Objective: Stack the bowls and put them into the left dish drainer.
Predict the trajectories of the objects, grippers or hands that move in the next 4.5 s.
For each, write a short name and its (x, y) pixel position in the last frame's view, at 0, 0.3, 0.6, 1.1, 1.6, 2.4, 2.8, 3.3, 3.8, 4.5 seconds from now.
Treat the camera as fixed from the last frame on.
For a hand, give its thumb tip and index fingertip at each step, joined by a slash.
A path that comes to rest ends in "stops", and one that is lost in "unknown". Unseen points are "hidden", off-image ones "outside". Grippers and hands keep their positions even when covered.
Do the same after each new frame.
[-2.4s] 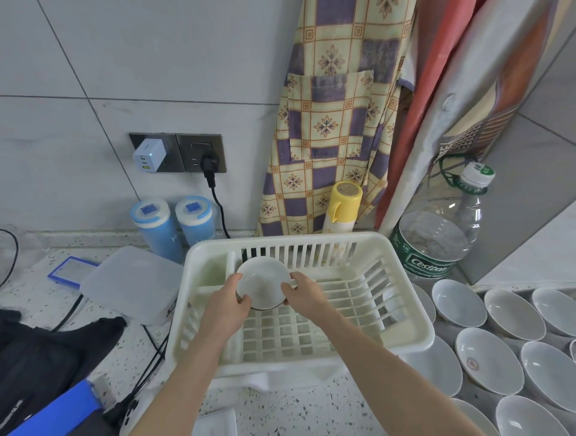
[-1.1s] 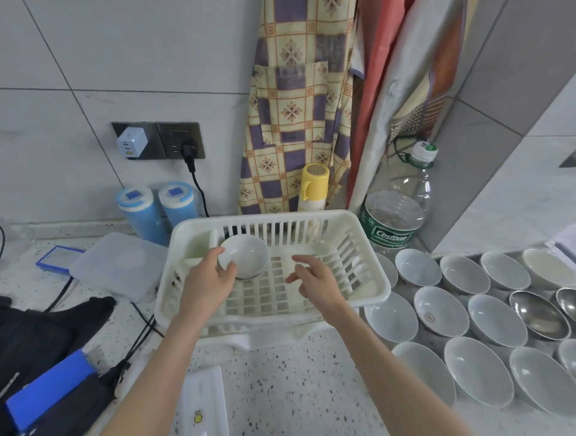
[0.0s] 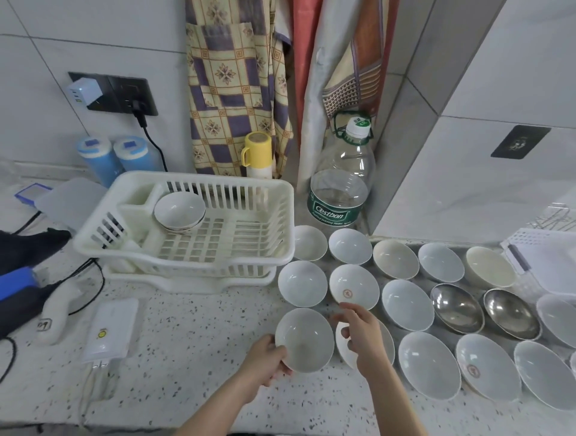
off-white ceramic bowl: (304, 340) (279, 340) (261, 327) (247, 298) (194, 223) (184, 202) (188, 210) (187, 215) hidden hidden
bluish-white bowl with red outer pattern: (302, 284) (302, 284) (303, 283) (310, 275) (302, 223) (218, 199) (216, 198) (201, 193) (179, 201) (179, 204)
left hand: (280, 355)/(287, 346) (255, 359)/(261, 344) (233, 350)/(243, 338) (205, 321)/(221, 305) (159, 238)/(169, 231) (159, 204)/(160, 187) (158, 207)/(169, 195) (158, 210)/(158, 184) (150, 188)/(158, 190) (158, 207)/(164, 194)
right hand: (343, 312)/(337, 306) (332, 315)/(331, 319) (308, 302)/(305, 304) (323, 295)/(315, 302) (321, 241)/(304, 253) (232, 215)/(224, 214) (227, 216)/(220, 214) (215, 210)/(207, 208) (199, 212)/(189, 214) (195, 210)/(199, 216)

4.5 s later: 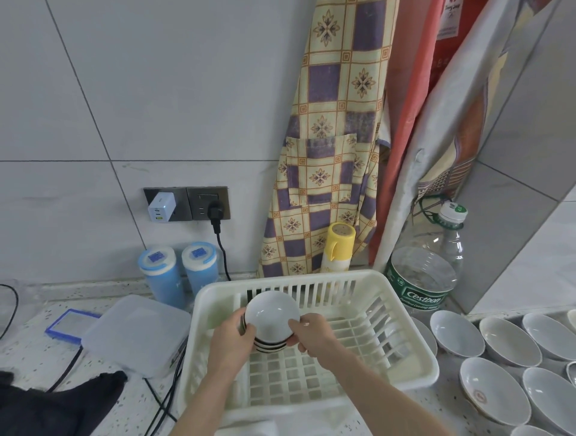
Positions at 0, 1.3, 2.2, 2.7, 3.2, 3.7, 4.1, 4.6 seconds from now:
plain white ceramic bowl: (533, 432) (533, 432) outside outside outside (406, 401) (332, 376) (281, 308)
white bowl with red emblem: (495, 390) (495, 390) (495, 390) (493, 390) (512, 396) (494, 320) (382, 307) (338, 317)
left hand: (249, 326)/(249, 307) outside outside outside outside/(445, 435) outside/(385, 393) (308, 413)/(311, 381) (266, 335)/(270, 317)
right hand: (294, 323)/(293, 327) (572, 431)/(554, 413) (555, 428)/(546, 431) (511, 420)/(504, 419) outside/(530, 435) (508, 366)/(518, 369) (405, 331)/(399, 323) (359, 329)/(357, 321)

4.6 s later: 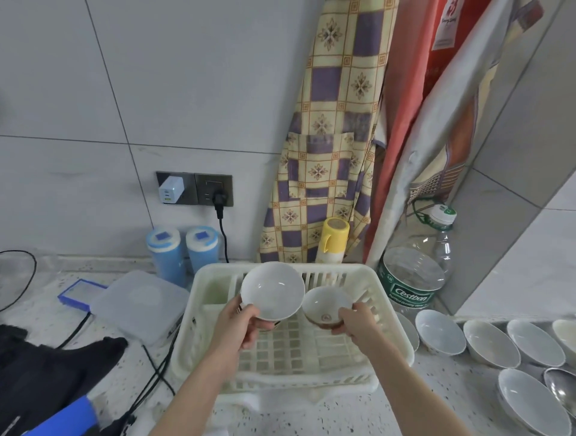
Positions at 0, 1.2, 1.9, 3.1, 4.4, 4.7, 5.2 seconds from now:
plain white ceramic bowl: (273, 291) (264, 275) (272, 281) (326, 290) (315, 307) stops
white bowl with red emblem: (327, 307) (315, 310) (315, 311) (315, 315) hidden hidden hidden
left hand: (256, 312)/(261, 296) (252, 295)/(255, 284) (257, 299)/(261, 289) (294, 298)/(290, 283) (306, 327)/(308, 316) (317, 323)/(318, 321) (457, 383)/(460, 391)
right hand: (345, 317)/(344, 311) (333, 329)/(331, 314) (339, 316)/(342, 310) (344, 305)/(335, 304) (334, 314)/(333, 311) (351, 289)/(349, 285) (474, 338)/(466, 342)

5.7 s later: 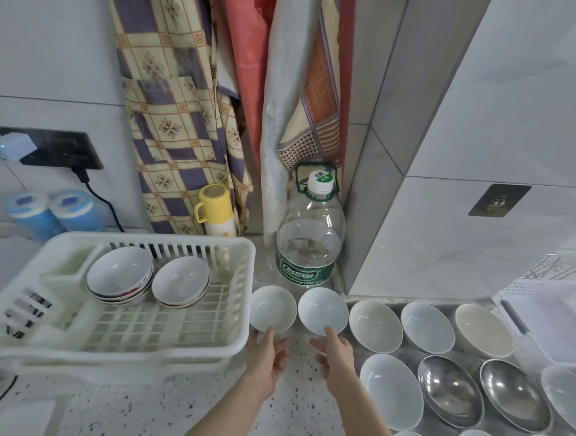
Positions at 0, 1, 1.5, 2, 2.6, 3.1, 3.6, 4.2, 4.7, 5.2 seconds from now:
small greenish-white bowl: (272, 309) (289, 360) (174, 283) (72, 260) (102, 260) (107, 263) (134, 274) (179, 267) (177, 274) (177, 276)
bluish-white ceramic bowl: (323, 311) (334, 287) (280, 245) (187, 267) (178, 270) (176, 278) (185, 280) hidden hidden hidden
left hand: (273, 326)/(267, 323) (263, 377)/(272, 363) (154, 313)/(163, 302) (70, 290)/(76, 280) (89, 286)/(101, 273) (92, 288)/(104, 277) (110, 293)/(119, 276) (158, 273)/(155, 257) (158, 286)/(152, 268) (162, 295)/(156, 266)
right hand: (325, 329)/(320, 333) (342, 319)/(337, 322) (288, 281)/(279, 280) (202, 284)/(187, 290) (195, 284)/(187, 288) (195, 288)/(185, 296) (195, 278)/(208, 273) (200, 283)/(200, 270) (197, 287)/(202, 272) (191, 286)/(202, 275)

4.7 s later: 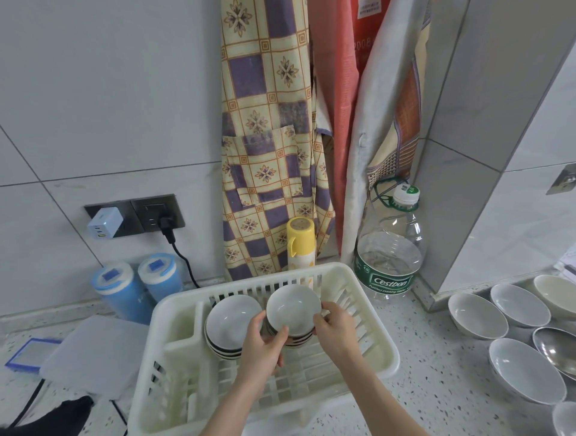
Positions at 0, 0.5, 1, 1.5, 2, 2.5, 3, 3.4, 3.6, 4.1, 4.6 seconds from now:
wide white ceramic bowl: (566, 419) (566, 419) (566, 419) (566, 419) (566, 419) outside outside (537, 421) (497, 382) (312, 335) (203, 324)
wide white bowl with red emblem: hidden hidden outside outside outside outside outside outside outside (417, 339) (288, 354)
left hand: (286, 326)/(272, 310) (290, 335)/(267, 309) (284, 331)/(253, 316) (329, 383)/(332, 385) outside outside outside outside (519, 429)/(519, 412) (306, 389)/(313, 372) (180, 371)/(188, 364)
right hand: (318, 318)/(313, 303) (313, 319)/(312, 306) (319, 307)/(320, 296) (368, 334)/(360, 318) outside/(568, 392) outside outside outside outside (463, 383)/(447, 383) (321, 367)/(316, 381)

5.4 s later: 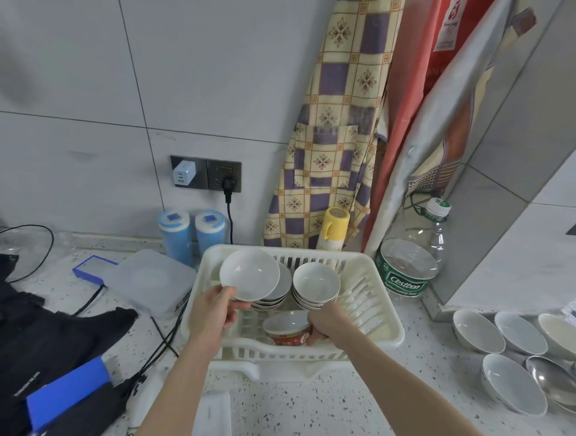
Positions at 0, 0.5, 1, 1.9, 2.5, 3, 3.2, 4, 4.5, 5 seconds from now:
wide white ceramic bowl: (249, 274) (245, 273) (252, 278) (255, 280) (256, 282) (258, 284) (262, 289) (275, 305) (289, 313) (291, 323)
left hand: (232, 291)/(239, 288) (230, 290)/(232, 283) (235, 294)/(236, 284) (237, 295)/(237, 282) (238, 294)/(237, 283) (240, 296)/(239, 285) (243, 300)/(245, 290) (252, 310)/(259, 308) (272, 312)/(268, 317) (264, 323)/(253, 329)
right hand: (319, 323)/(313, 327) (306, 326)/(310, 334) (296, 343)/(304, 314) (308, 342)/(310, 336) (316, 335)/(314, 338) (314, 345)/(314, 339) (315, 348)/(307, 319) (311, 302)/(304, 310) (315, 321)/(308, 324) (318, 329)/(316, 334)

